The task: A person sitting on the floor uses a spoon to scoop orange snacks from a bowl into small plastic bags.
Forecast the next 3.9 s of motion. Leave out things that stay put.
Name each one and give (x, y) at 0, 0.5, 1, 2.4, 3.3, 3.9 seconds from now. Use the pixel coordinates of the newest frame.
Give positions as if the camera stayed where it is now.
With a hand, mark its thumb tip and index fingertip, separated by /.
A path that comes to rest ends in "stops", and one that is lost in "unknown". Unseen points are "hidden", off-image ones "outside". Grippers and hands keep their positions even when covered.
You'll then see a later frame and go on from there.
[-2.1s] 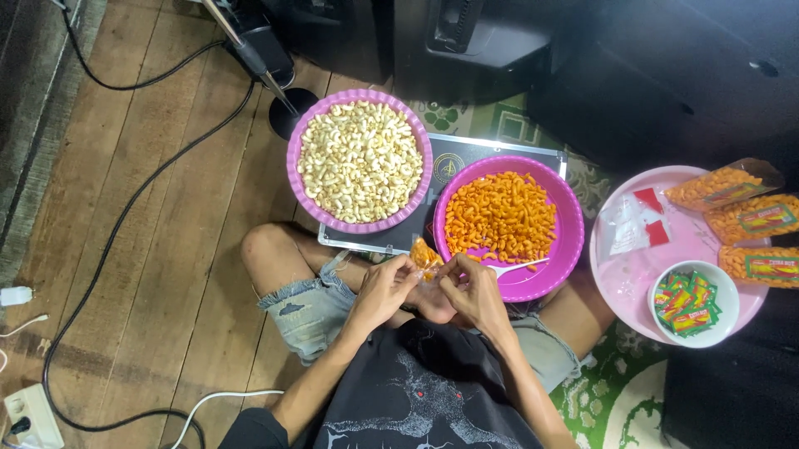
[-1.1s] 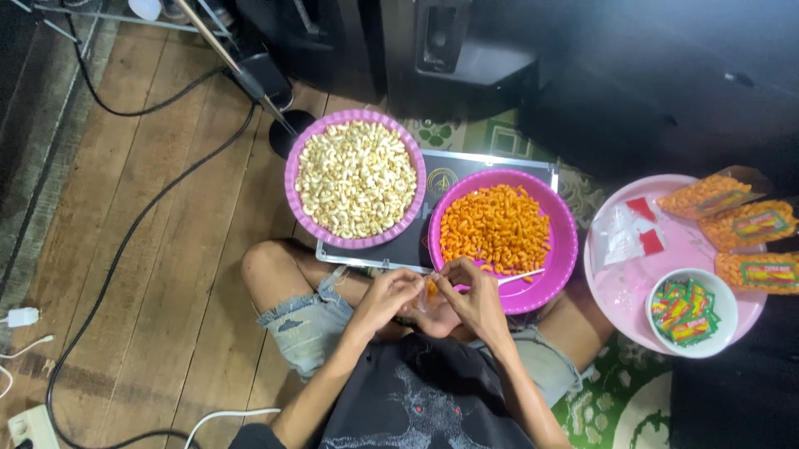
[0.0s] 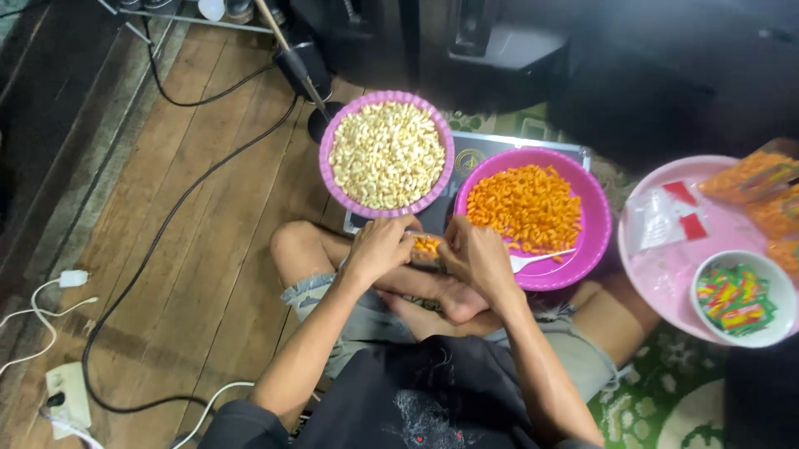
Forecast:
small clear plastic bag of orange snacks: (426, 247) (425, 236) (410, 214) (398, 202) (403, 197) (395, 206)
left hand: (408, 237)/(416, 231) (404, 226)/(408, 223) (391, 204)/(394, 195) (382, 195)/(393, 192) (386, 194)/(391, 187) (379, 199)/(386, 188)
right hand: (441, 246)/(450, 245) (446, 232)/(451, 225) (425, 209)/(430, 198) (419, 201)/(423, 192) (416, 191)/(422, 184) (429, 206)/(424, 204)

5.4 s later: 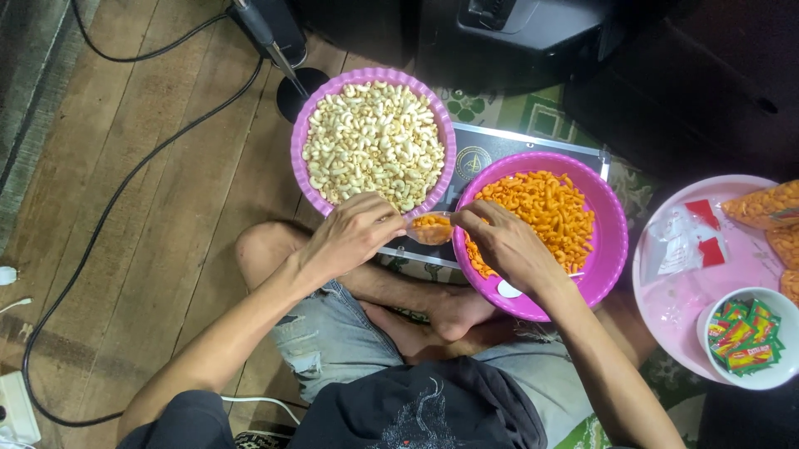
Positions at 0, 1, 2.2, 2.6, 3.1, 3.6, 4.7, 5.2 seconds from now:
small clear plastic bag of orange snacks: (431, 228) (417, 237) (425, 244) (419, 237) (428, 236) (429, 239) (413, 276) (438, 312)
left hand: (398, 227)/(399, 224) (405, 246)/(406, 244) (395, 243)/(406, 244) (393, 233)/(402, 235) (394, 236)/(405, 237) (392, 234)/(401, 235) (440, 303)/(399, 232) (436, 330)/(442, 284)
right hand: (473, 227)/(460, 226) (427, 230)/(437, 224) (452, 240)/(455, 230) (448, 233)/(453, 227) (453, 232)/(454, 224) (448, 238)/(451, 223) (434, 296)/(418, 249) (472, 387)/(477, 353)

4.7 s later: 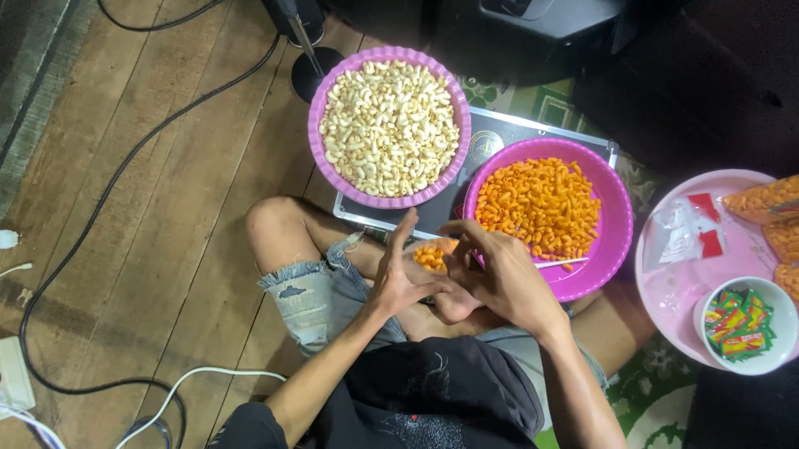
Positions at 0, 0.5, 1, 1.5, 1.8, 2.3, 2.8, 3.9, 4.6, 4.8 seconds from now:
small clear plastic bag of orange snacks: (432, 256) (450, 296) (447, 305) (445, 297) (442, 295) (436, 290) (438, 286) (454, 292) (473, 316) (477, 321)
left hand: (451, 287)/(415, 215) (446, 314)/(456, 267) (443, 320)/(450, 281) (443, 298)/(443, 272) (434, 290)/(440, 270) (422, 289)/(433, 267) (428, 286)/(434, 264) (441, 304)/(446, 264) (479, 352)/(484, 299) (480, 351)/(477, 303)
right hand: (451, 276)/(438, 229) (488, 363)/(493, 331) (508, 339)/(490, 308) (499, 317)/(502, 285) (473, 317)/(480, 305) (474, 309)/(477, 306) (478, 308)/(482, 303) (496, 324)/(489, 299) (478, 348)/(484, 318) (479, 354)/(488, 334)

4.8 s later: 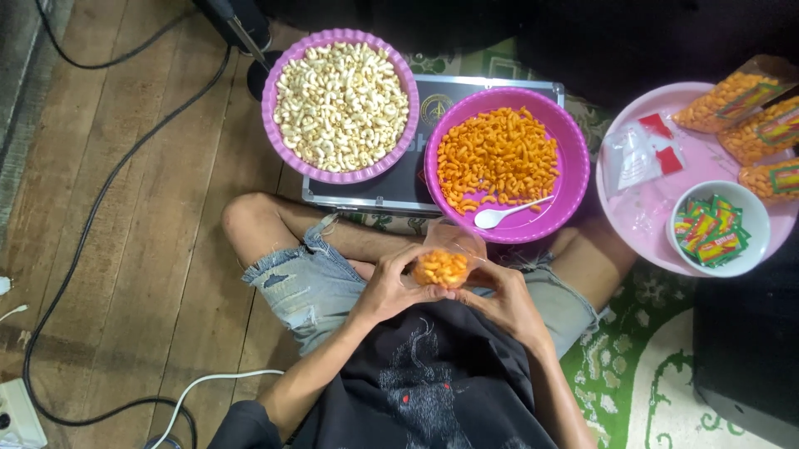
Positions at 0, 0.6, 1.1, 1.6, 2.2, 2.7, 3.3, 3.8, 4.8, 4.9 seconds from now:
small clear plastic bag of orange snacks: (443, 266) (458, 311) (458, 325) (442, 322) (430, 287) (426, 243) (422, 205) (427, 195) (420, 212) (420, 218)
left hand: (450, 293)/(442, 250) (454, 348)/(450, 302) (446, 357)/(443, 319) (438, 348)/(431, 308) (431, 339)/(418, 269) (425, 275)/(419, 234) (421, 231)/(413, 191) (430, 222)/(422, 182) (425, 238)/(421, 186) (423, 235)/(422, 190)
right hand: (450, 296)/(455, 277) (463, 337)/(472, 323) (454, 371)/(465, 333) (441, 364)/(449, 321) (437, 320)/(443, 288) (432, 280)/(438, 244) (427, 237)/(438, 188) (429, 235)/(437, 183) (432, 230)/(433, 201) (429, 234)/(431, 206)

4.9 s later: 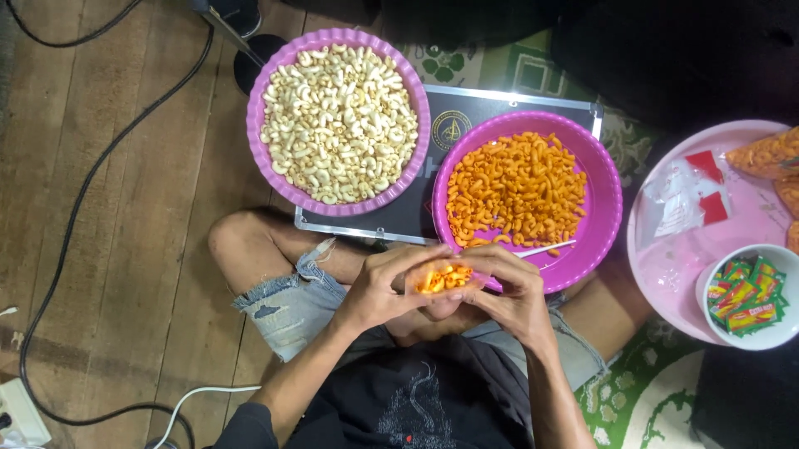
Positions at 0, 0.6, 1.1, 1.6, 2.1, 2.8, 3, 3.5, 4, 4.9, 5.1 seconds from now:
small clear plastic bag of orange snacks: (442, 278) (438, 277) (425, 281) (422, 276) (417, 271) (398, 273) (399, 277) (400, 273) (411, 284) (384, 229) (391, 229)
white plastic spoon: (534, 251) (534, 251) (534, 251) (534, 251) (534, 251) (534, 251) (534, 251) hidden hidden (500, 258) (494, 257)
left hand: (445, 299)/(447, 248) (432, 300)/(438, 250) (432, 306)/(436, 262) (400, 282)/(416, 247) (403, 278)/(415, 244) (390, 265)/(394, 253) (393, 270)/(396, 257) (393, 284)/(392, 251) (407, 308)/(412, 268) (398, 241)/(369, 216) (404, 241)/(378, 216)
right hand: (452, 295)/(455, 262) (455, 330)/(446, 304) (453, 321)/(448, 302) (466, 295)/(478, 265) (457, 270)/(467, 259) (448, 278)/(458, 277) (455, 282)/(462, 282) (434, 346)/(422, 289) (406, 345)/(411, 306) (524, 261)/(529, 259) (525, 265)/(527, 261)

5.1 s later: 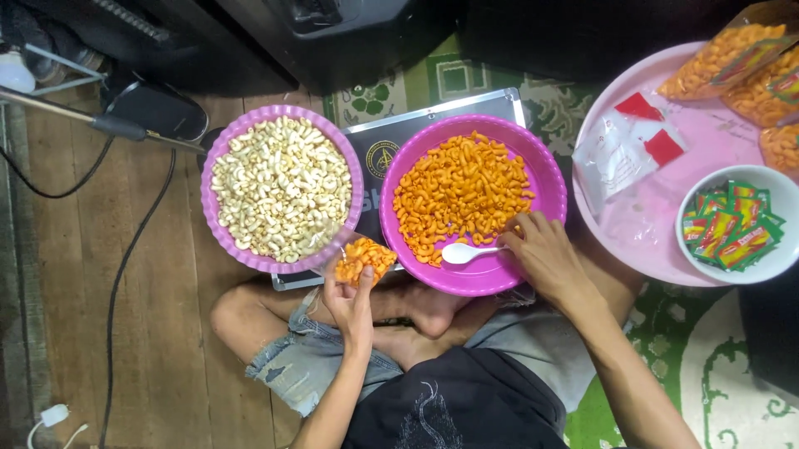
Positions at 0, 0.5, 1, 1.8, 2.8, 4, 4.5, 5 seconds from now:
small clear plastic bag of orange snacks: (361, 259) (363, 244) (354, 246) (362, 250) (381, 264) (372, 258) (379, 258) (366, 256)
white plastic spoon: (476, 252) (531, 197) (474, 224) (469, 184) (467, 201) (445, 209) (475, 216) (484, 213)
left hand: (375, 267)/(347, 251) (379, 254)/(352, 239) (378, 258)/(344, 243) (391, 263)/(349, 242) (403, 277)/(376, 250) (391, 275)/(373, 248) (405, 264)/(381, 239) (388, 262)/(362, 240)
right hand: (506, 252)/(506, 247) (540, 219)/(539, 216) (501, 270)/(486, 258) (525, 222)/(518, 215) (528, 210)/(524, 206) (546, 234)/(545, 216) (521, 230)/(515, 227) (526, 221)/(522, 216)

